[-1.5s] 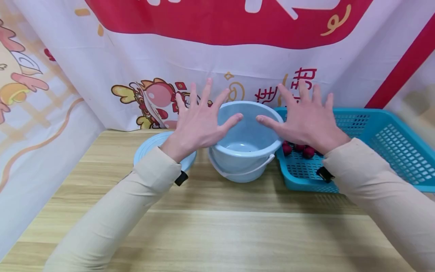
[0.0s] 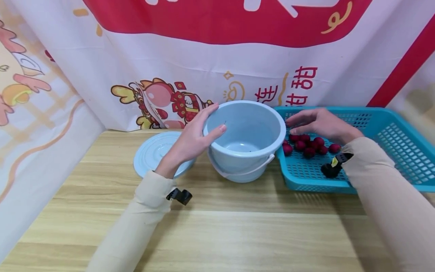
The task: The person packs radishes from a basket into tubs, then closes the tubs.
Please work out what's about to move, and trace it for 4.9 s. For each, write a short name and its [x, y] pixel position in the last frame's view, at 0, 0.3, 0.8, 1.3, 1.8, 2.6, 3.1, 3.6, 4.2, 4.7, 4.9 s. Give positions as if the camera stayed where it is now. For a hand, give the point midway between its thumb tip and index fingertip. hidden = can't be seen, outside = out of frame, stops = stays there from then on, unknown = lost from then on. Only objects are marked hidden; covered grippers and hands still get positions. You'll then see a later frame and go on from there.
red radish: [287, 150] [287, 150] [287, 150] [287, 149] [287, 149] [292, 127] [290, 108] [271, 101] [248, 114] [245, 122] [244, 123]
right hand: [283, 126] [282, 132] [284, 140] [283, 146] [282, 147] [288, 123] [289, 103] [271, 97] [248, 113] [244, 120] [244, 120]

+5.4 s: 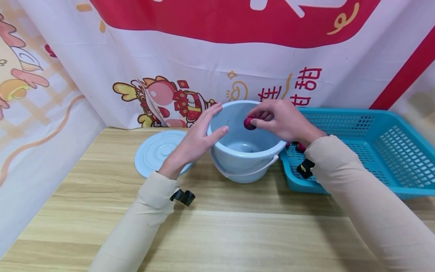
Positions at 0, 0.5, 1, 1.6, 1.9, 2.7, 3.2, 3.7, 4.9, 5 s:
red radish: [249, 123] [260, 151] stops
red radish: [287, 144] [287, 144] [287, 144] [287, 144] [287, 144] [287, 144] [288, 144] hidden [288, 100] [284, 98]
right hand: [247, 120] [248, 120] [248, 117] [286, 101] [288, 113] [282, 135] [282, 142] [284, 135] [285, 97] [281, 96]

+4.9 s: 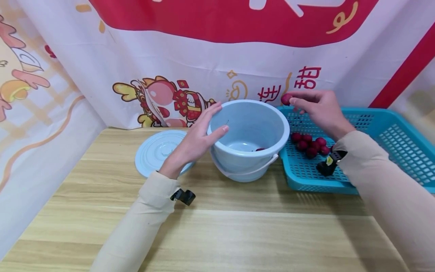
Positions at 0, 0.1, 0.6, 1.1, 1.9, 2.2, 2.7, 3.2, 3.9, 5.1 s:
red radish: [287, 99] [283, 97] [257, 102] [248, 113] [248, 118] [248, 119] [247, 126] hidden hidden hidden
right hand: [285, 96] [281, 95] [256, 100] [247, 111] [245, 118] [245, 119] [246, 119] [246, 118] [282, 103] [321, 131]

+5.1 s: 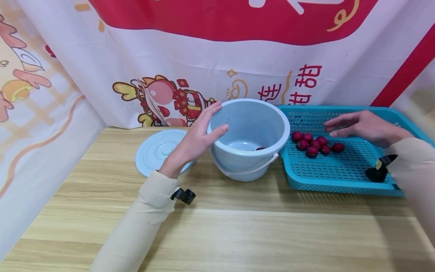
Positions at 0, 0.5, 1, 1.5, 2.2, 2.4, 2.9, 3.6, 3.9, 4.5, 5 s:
red radish: [338, 147] [338, 147] [338, 148] [334, 138] [322, 121] [315, 115] [295, 101] [266, 101] [255, 108] [250, 116] [250, 119]
right hand: [322, 130] [330, 137] [332, 146] [328, 136] [316, 119] [310, 112] [292, 97] [262, 99] [252, 106] [247, 115] [246, 118]

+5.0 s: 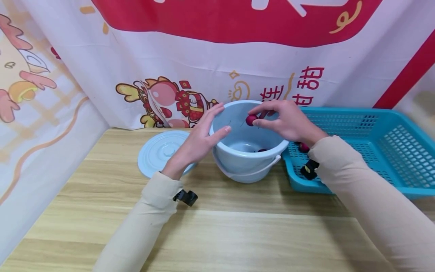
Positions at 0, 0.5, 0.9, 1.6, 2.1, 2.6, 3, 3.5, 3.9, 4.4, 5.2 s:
red radish: [251, 120] [250, 129] hidden hidden hidden hidden hidden hidden hidden hidden hidden
red radish with thin root: [324, 143] [324, 143] [324, 143] [324, 143] [324, 143] [324, 143] [324, 143] [324, 143] [324, 142] [324, 135] [315, 119]
right hand: [248, 119] [249, 121] [249, 120] [280, 101] [307, 111] [319, 128] [322, 135] [322, 139] [321, 140] [319, 133] [311, 115]

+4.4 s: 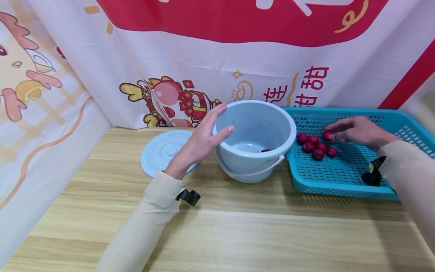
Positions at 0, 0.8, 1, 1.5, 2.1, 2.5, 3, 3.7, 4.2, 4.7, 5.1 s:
red radish with thin root: [328, 135] [319, 119] [311, 116] [298, 106] [278, 101] [264, 108] [255, 114] [254, 120] [253, 121] [252, 148] hidden
right hand: [323, 133] [315, 116] [308, 112] [294, 102] [275, 98] [260, 105] [252, 112] [250, 119] stops

